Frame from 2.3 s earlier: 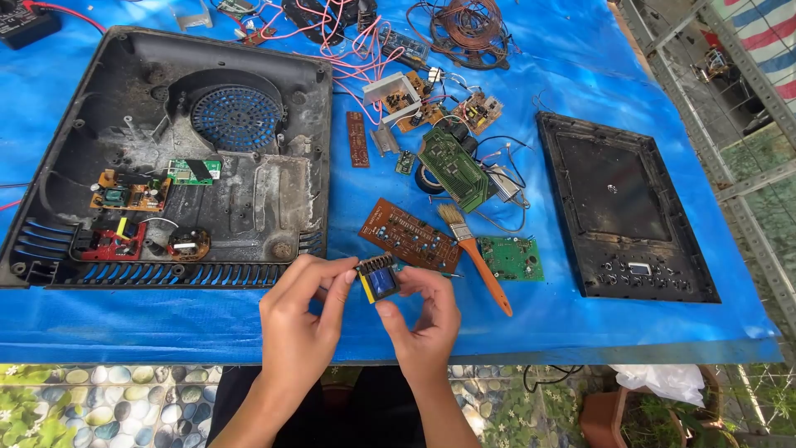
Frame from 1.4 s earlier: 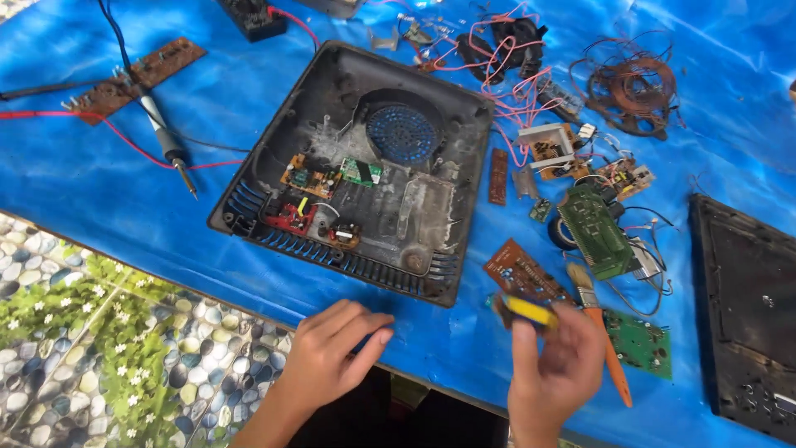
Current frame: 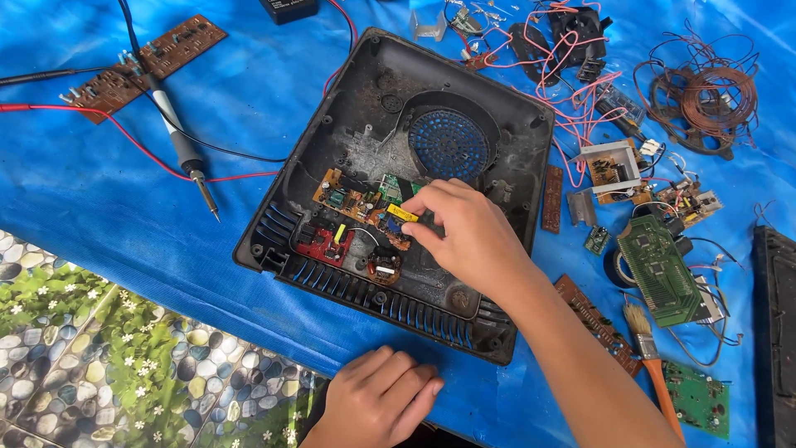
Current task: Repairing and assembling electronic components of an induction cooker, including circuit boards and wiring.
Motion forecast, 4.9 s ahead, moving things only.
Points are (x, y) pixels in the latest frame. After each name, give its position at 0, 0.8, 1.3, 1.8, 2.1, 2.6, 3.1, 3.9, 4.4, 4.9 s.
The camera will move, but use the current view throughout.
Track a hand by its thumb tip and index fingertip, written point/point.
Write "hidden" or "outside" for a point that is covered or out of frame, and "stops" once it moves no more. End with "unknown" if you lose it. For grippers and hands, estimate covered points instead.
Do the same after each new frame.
right hand: (407, 229)/(411, 218) (429, 215)/(421, 203) (460, 219)/(450, 211) (410, 234)/(419, 219) (408, 235)/(416, 222) (412, 244)/(419, 228) (402, 226)/(406, 205) (403, 223)/(404, 200) (409, 216)/(409, 193) (405, 215)/(403, 200)

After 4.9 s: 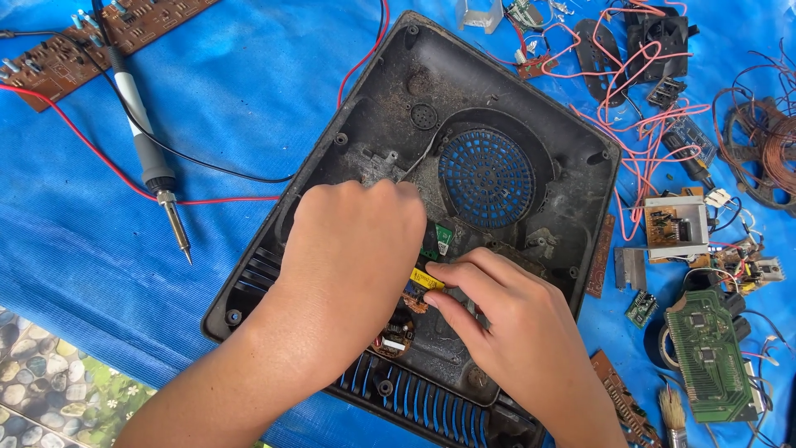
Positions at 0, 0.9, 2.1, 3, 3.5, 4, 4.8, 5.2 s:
small circuit board with yellow and blue transformer: (424, 285) (535, 288) (686, 370) outside outside outside outside outside
left hand: (382, 222)/(398, 233) (559, 333)/(495, 274) (596, 351)/(565, 325) (654, 420)/(676, 385) outside outside outside/(657, 403) outside/(661, 409)
right hand: (430, 298)/(429, 275) (501, 302)/(518, 291) (650, 344)/(621, 311) (729, 443)/(662, 367) outside/(687, 438) outside outside/(665, 429) (688, 425)/(680, 428)

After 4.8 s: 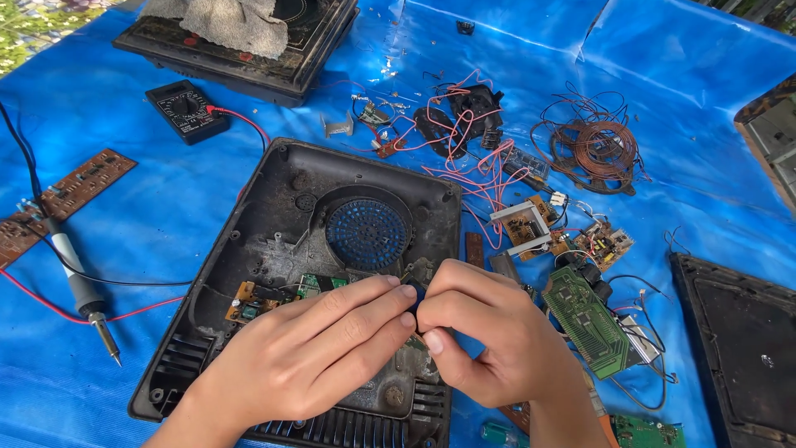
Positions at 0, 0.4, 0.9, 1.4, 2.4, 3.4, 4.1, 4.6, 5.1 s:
small circuit board with yellow and blue transformer: (417, 305) (417, 306) (417, 306) (414, 308) (417, 331) (416, 339) (418, 344) (415, 330) (395, 274)
left hand: (382, 346)/(405, 320) (384, 346)/(403, 321) (390, 344)/(401, 327) (380, 350)/(407, 318) (393, 355)/(414, 325) (403, 360)/(426, 317) (404, 385)/(431, 336) (399, 349)/(430, 321) (373, 315)/(394, 298)
right hand: (430, 327)/(424, 337) (424, 326)/(424, 331) (429, 338)/(418, 337) (431, 333)/(423, 331) (441, 338)/(436, 338) (443, 336)/(437, 332) (451, 343)/(442, 348) (438, 329)/(440, 334) (443, 264)/(412, 246)

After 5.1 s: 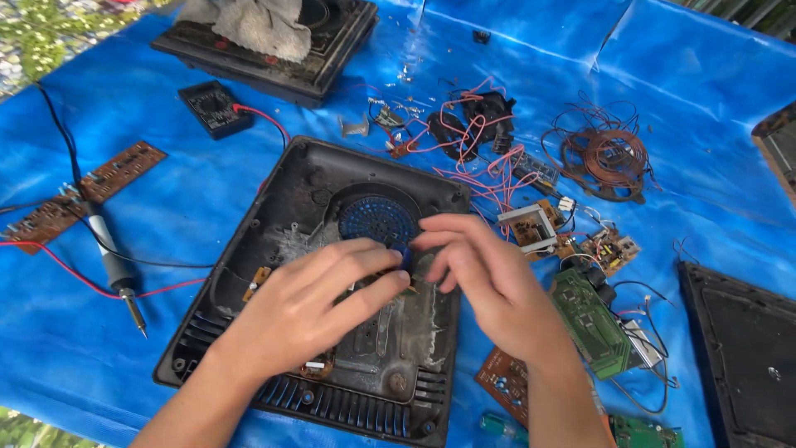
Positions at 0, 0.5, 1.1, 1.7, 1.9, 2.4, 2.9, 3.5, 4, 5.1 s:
small circuit board with yellow and blue transformer: (403, 264) (369, 276) hidden hidden hidden (327, 310) stops
paintbrush with orange handle: hidden hidden (599, 412) (599, 412) (599, 412) (599, 412) outside outside stops
short thin dark wire: hidden hidden hidden hidden hidden hidden (499, 315) (499, 315) (547, 324) (524, 341)
left hand: (381, 292)/(401, 278) (372, 299)/(358, 231) (317, 264)/(339, 219) (312, 263)/(334, 218) (320, 275)/(338, 221) (394, 329)/(412, 251) outside outside outside (538, 348)/(527, 348)
right hand: (447, 251)/(420, 235) (371, 293)/(364, 276) (348, 312)/(358, 317) (341, 315)/(359, 314) (437, 270)/(425, 258) (675, 346)/(689, 331) (571, 376)/(580, 376) (525, 330)/(517, 305) (570, 332)/(566, 325) (557, 353)/(562, 344)

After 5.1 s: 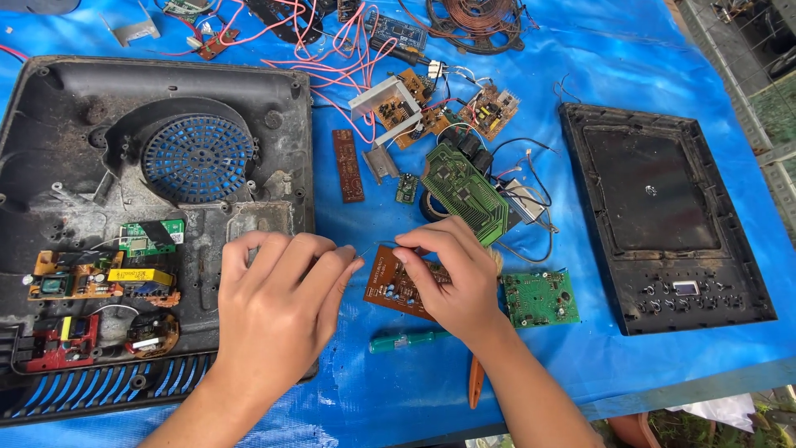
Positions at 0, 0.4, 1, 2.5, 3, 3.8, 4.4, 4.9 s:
short thin dark wire: (383, 244) (385, 253) (396, 261) (382, 282) (381, 290) (385, 270) (400, 281) (394, 268)
left hand: (354, 256)/(347, 259) (351, 255)/(345, 261) (344, 269)/(361, 270) (355, 285)/(342, 312) (376, 301)/(357, 323) (366, 284)/(345, 310) (381, 302)/(360, 324) (369, 292)/(349, 321)
right hand: (398, 251)/(401, 240) (417, 256)/(410, 252) (423, 262)/(426, 280) (400, 284)/(401, 279) (396, 290)/(381, 287) (402, 275)/(399, 282) (418, 275)/(419, 287) (409, 274)/(410, 282)

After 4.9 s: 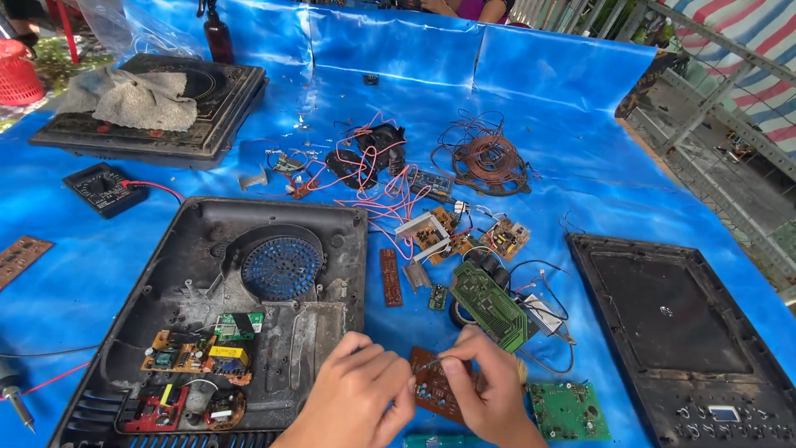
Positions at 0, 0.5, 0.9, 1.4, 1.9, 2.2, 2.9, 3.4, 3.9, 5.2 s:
short thin dark wire: (427, 362) (410, 391) (410, 389) (411, 385) hidden hidden hidden hidden hidden (411, 359)
left hand: (407, 374)/(390, 399) (402, 367)/(383, 389) (397, 368)/(375, 391) (394, 369)/(380, 392) (399, 374)/(378, 389) (397, 376)/(381, 402) (401, 370)/(382, 389) (398, 361)/(377, 383) (398, 362)/(382, 380) (406, 369)/(385, 391)
right hand: (440, 362)/(440, 371) (420, 384)/(432, 400) (414, 392)/(423, 404) (418, 391)/(420, 401) (411, 396)/(409, 401) (412, 371)/(418, 383) (401, 393)/(412, 406) (403, 391)/(406, 398) (408, 387)/(411, 391) (418, 363)/(413, 363)

